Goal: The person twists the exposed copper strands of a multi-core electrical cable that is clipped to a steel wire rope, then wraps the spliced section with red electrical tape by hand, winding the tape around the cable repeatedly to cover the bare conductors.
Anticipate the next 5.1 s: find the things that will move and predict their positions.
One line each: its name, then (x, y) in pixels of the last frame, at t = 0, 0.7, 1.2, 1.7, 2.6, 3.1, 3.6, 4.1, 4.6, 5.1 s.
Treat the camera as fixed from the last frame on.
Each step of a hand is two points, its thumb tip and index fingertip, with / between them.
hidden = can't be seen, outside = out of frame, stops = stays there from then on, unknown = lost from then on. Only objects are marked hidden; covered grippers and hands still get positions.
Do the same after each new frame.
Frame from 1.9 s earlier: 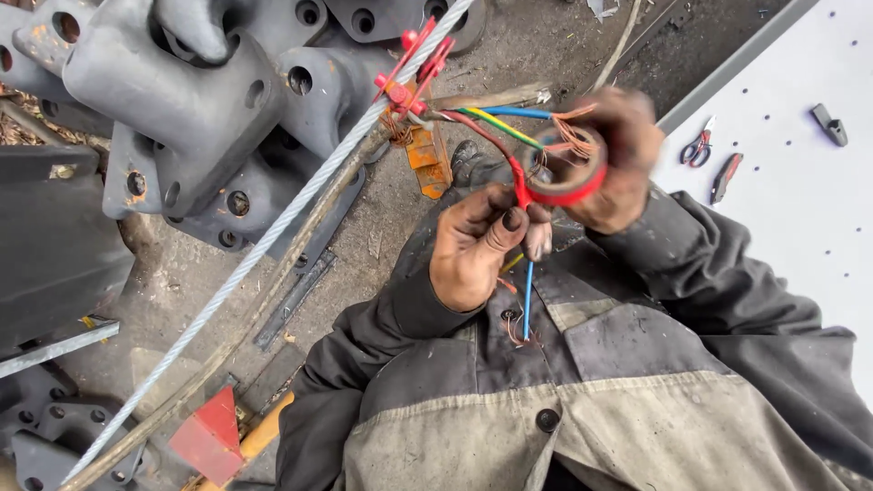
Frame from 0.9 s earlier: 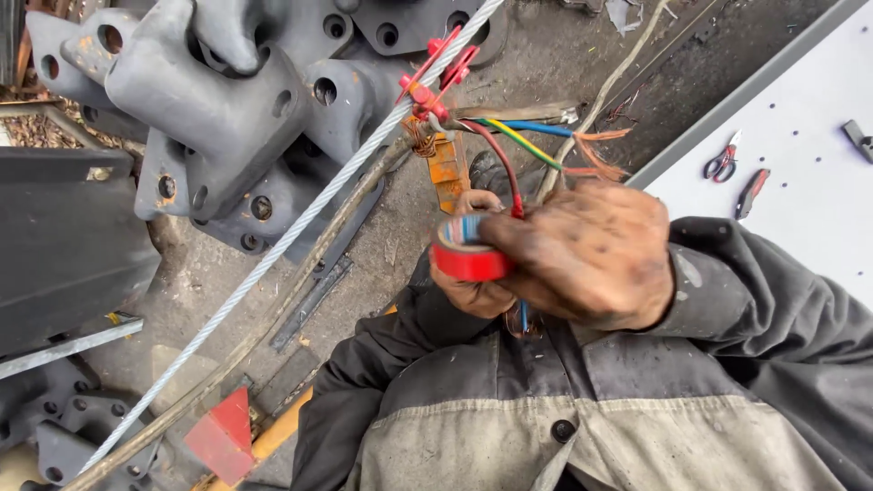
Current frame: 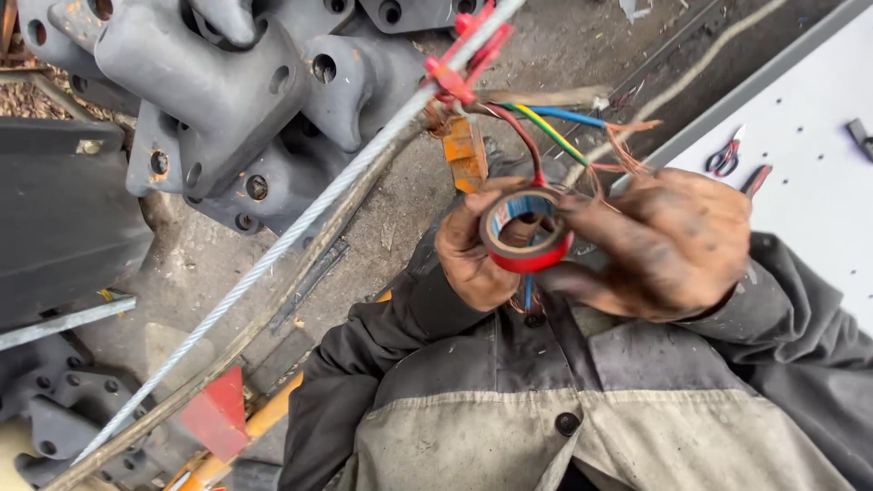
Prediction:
roll of red electrical tape: (527, 230) (590, 160) (483, 227) (556, 241) (554, 244) (572, 178) (533, 239) (562, 231) (480, 183) (547, 225)
multi-core cable with blue, brown and yellow-green wires: (525, 116) (501, 143) (526, 153) (509, 143) (545, 146) (518, 137) (524, 145) (528, 166) (523, 161) (530, 150)
grey cable with blue and yellow wires: (570, 180) (514, 266) (544, 249) (522, 280) (524, 290) (496, 260) (506, 276) (497, 307) (532, 271) (567, 166)
left hand: (527, 243)/(507, 205) (509, 232)/(514, 220) (533, 237)/(546, 222) (520, 229)/(518, 186) (524, 237)/(525, 195) (502, 224)/(507, 209) (519, 233)/(523, 220) (513, 226)/(510, 204) (507, 235)/(538, 240) (530, 245)/(518, 185)
right hand: (559, 275)/(574, 219) (598, 174)/(629, 154) (551, 166)/(542, 127) (571, 251)/(593, 213) (588, 313)/(586, 228) (590, 203)/(597, 170) (525, 184)/(501, 138) (584, 232)/(586, 222) (506, 171)/(512, 135) (522, 295)/(561, 263)

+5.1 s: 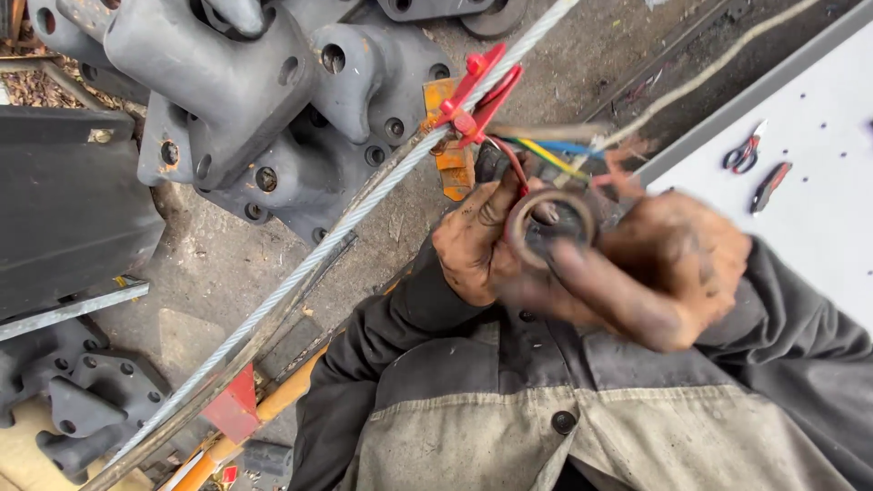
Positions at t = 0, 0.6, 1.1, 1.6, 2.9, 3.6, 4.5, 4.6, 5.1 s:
roll of red electrical tape: (551, 229) (550, 182) (564, 183) (473, 189) (523, 242) (502, 163) (532, 200) (557, 183) (597, 165)
multi-core cable with blue, brown and yellow-green wires: (535, 149) (510, 131) (512, 137) (530, 159) (537, 159) (505, 137) (516, 121) (521, 111) (519, 129)
grey cable with blue and yellow wires: (573, 166) (518, 155) (505, 250) (526, 276) (519, 275) (537, 214) (595, 95) (602, 82) (616, 81)
left hand: (533, 246)/(521, 185) (501, 209)/(494, 195) (493, 217)/(508, 219) (521, 239)/(537, 242) (522, 229)/(528, 211) (501, 207)/(505, 152) (522, 152)/(512, 176) (536, 155)/(531, 153) (525, 161)/(517, 141)
right hand: (523, 300)/(564, 269) (572, 246)/(615, 163) (599, 214)/(591, 166) (524, 181)/(497, 150) (537, 180)/(548, 164) (520, 171)/(482, 148) (540, 191)/(575, 158) (562, 189)/(593, 143) (586, 191)/(623, 128)

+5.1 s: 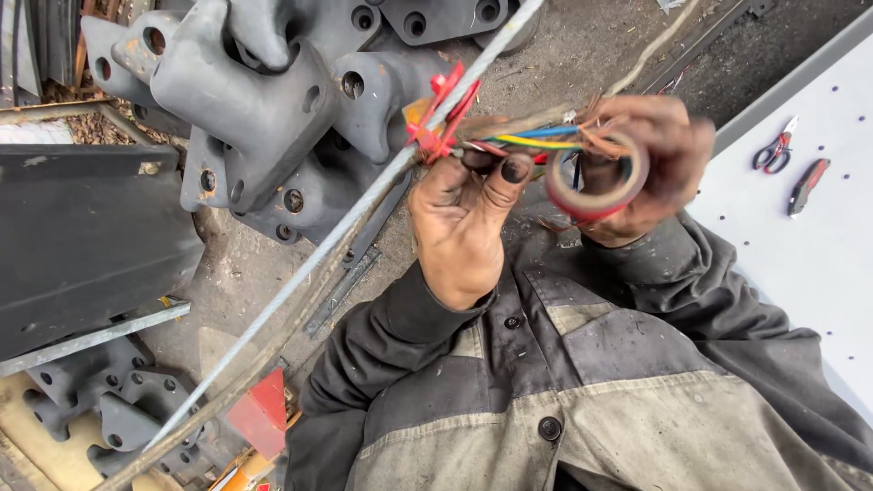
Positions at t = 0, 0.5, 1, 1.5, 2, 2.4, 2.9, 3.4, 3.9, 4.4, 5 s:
roll of red electrical tape: (596, 173) (538, 172) (523, 188) (548, 200) (504, 179) (482, 199) (554, 202) (582, 158) (473, 192) (498, 204) (488, 181)
multi-core cable with blue, brown and yellow-green wires: (511, 140) (517, 148) (490, 113) (492, 130) (501, 133) (475, 110) (499, 124) (509, 158) (465, 113) (477, 115) (477, 137)
grey cable with blue and yellow wires: (611, 90) (582, 201) (596, 130) (587, 118) (562, 216) (580, 147) (582, 112) (549, 199) (527, 212) (558, 133) (536, 210)
left hand: (518, 171)/(511, 152) (521, 175)/(520, 139) (501, 142)/(491, 144) (504, 162)/(503, 157) (508, 158)/(501, 150) (487, 134)/(472, 131) (516, 165)/(504, 149) (523, 185)/(525, 157) (482, 137)/(475, 124) (503, 149)/(489, 128) (498, 149)/(493, 125)
right hand: (587, 198)/(620, 136) (536, 169)/(522, 177) (535, 216)/(574, 188) (547, 172)/(576, 163) (520, 182)/(522, 188) (520, 206)/(520, 188) (583, 178)/(552, 167) (564, 151)/(568, 117) (504, 159)/(503, 127) (504, 204)/(521, 186) (509, 172)/(498, 165)

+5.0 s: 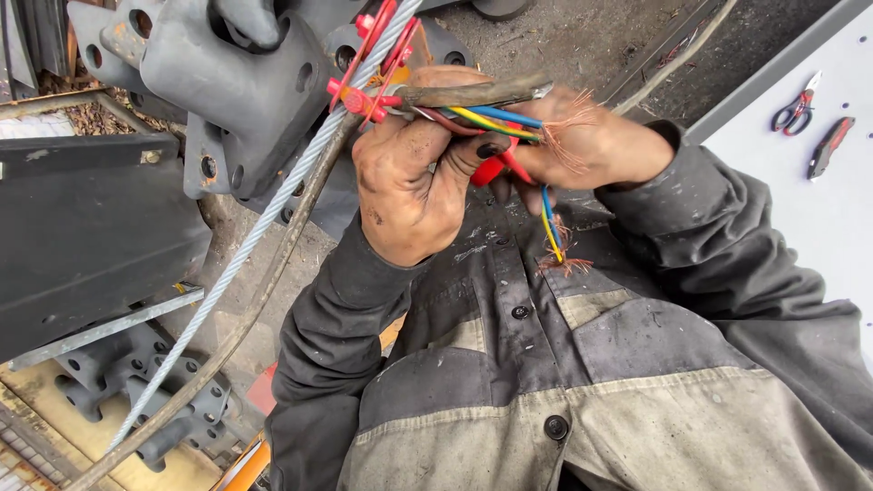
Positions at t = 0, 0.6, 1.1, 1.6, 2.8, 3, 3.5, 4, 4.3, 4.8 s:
roll of red electrical tape: (488, 168) (506, 188) (555, 104) (523, 178) (520, 172) (504, 189) (545, 113) (539, 142) (519, 166) (525, 188)
multi-core cable with blue, brown and yellow-green wires: (477, 119) (463, 92) (465, 138) (469, 103) (448, 105) (444, 108) (441, 133) (466, 143) (462, 120) (447, 95)
grey cable with blue and yellow wires: (544, 194) (577, 98) (546, 188) (525, 221) (568, 154) (613, 121) (546, 165) (543, 190) (544, 184) (531, 179)
left hand: (498, 133)/(492, 106) (514, 147)/(485, 117) (512, 148)/(520, 121) (506, 128)/(514, 92) (515, 113)/(515, 88) (510, 123)/(511, 97) (514, 139)/(528, 124) (536, 128)/(537, 107) (533, 121)/(532, 96) (511, 119)/(503, 99)
right hand: (515, 153)/(502, 147) (504, 164)/(521, 147) (533, 95)/(556, 60) (540, 159)/(575, 95) (545, 147)/(572, 121) (507, 187)/(520, 165) (530, 107)/(530, 82) (548, 146)/(593, 128) (508, 194)/(576, 139) (529, 208)/(536, 158)

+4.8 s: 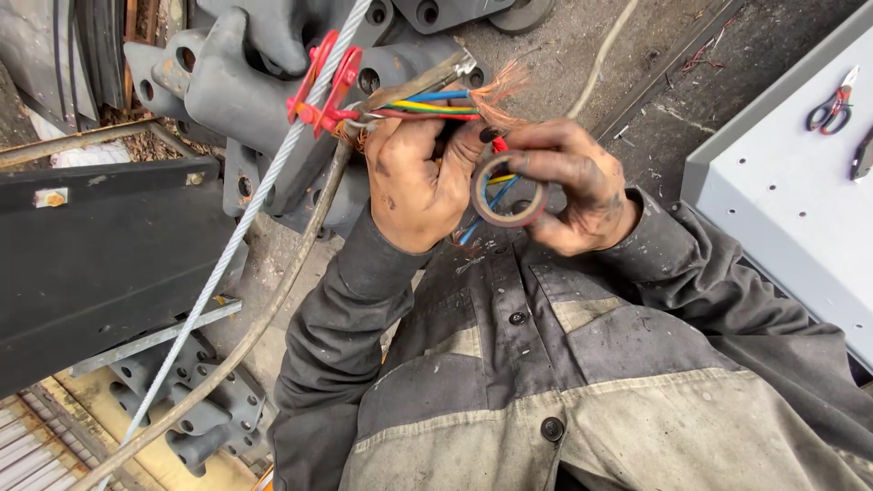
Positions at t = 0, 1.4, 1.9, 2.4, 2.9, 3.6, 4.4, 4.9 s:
roll of red electrical tape: (509, 190) (494, 148) (493, 189) (562, 126) (494, 144) (503, 157) (506, 131) (502, 173)
multi-core cable with blue, brown and yellow-green wires: (420, 106) (415, 132) (411, 122) (409, 157) (411, 141) (430, 120) (455, 116) (458, 129)
grey cable with blue and yellow wires: (507, 181) (538, 152) (596, 126) (538, 155) (518, 169) (529, 181) (521, 168) (603, 87)
left hand: (482, 125)/(475, 106) (479, 137)/(480, 112) (486, 137)/(479, 105) (489, 155)/(504, 143) (488, 143)/(497, 112) (500, 138)/(492, 87) (500, 162)/(485, 111) (510, 197)/(486, 161)
right hand: (515, 209)/(517, 160) (561, 133)/(570, 72) (495, 190)/(492, 186) (549, 112)/(574, 95) (509, 146)/(486, 67) (536, 154)/(548, 141) (527, 159)/(541, 115) (518, 154)/(546, 123)

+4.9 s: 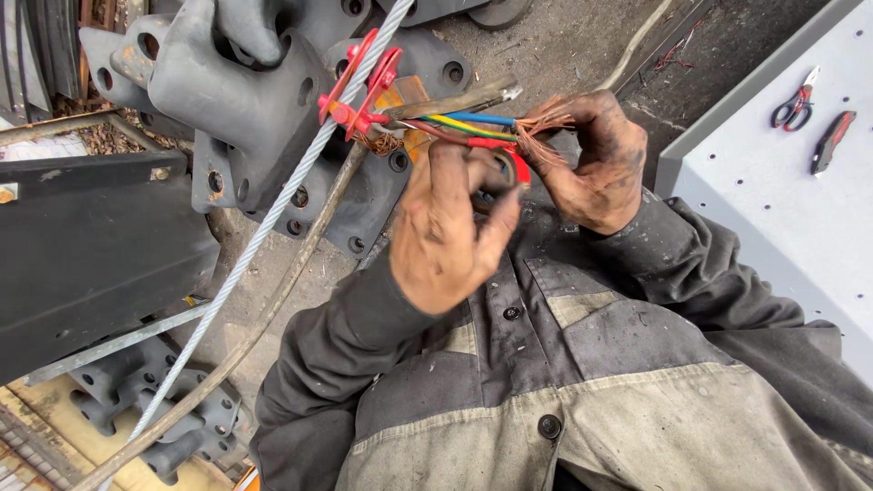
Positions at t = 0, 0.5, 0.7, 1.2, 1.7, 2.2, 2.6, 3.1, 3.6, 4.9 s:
roll of red electrical tape: (505, 170) (535, 202) (545, 194) (581, 122) (560, 47) (549, 46) (504, 22) stops
multi-core cable with blue, brown and yellow-green wires: (460, 124) (445, 121) (439, 122) (439, 127) (451, 78) (471, 98) (423, 82) (444, 83) (424, 96) (418, 73)
grey cable with blue and yellow wires: (607, 86) (582, 108) (596, 113) (540, 166) (527, 99) (542, 112) (498, 76) stops
left hand: (513, 196)/(491, 158) (509, 208)/(465, 131) (494, 184)/(492, 149) (530, 161)/(534, 143) (464, 189)/(436, 151) (474, 186)/(425, 143) (468, 150)/(443, 95) (511, 132)/(515, 117) (455, 191)/(457, 164) (432, 169)/(428, 161)
right hand: (518, 152)/(548, 121) (534, 186)/(533, 165) (533, 184)/(551, 158) (560, 116)/(555, 102) (549, 61)/(550, 26) (586, 44)/(596, 3) (547, 126)/(593, 20) (541, 51)/(532, 30) (493, 197)/(499, 132) (545, 100)/(551, 89)

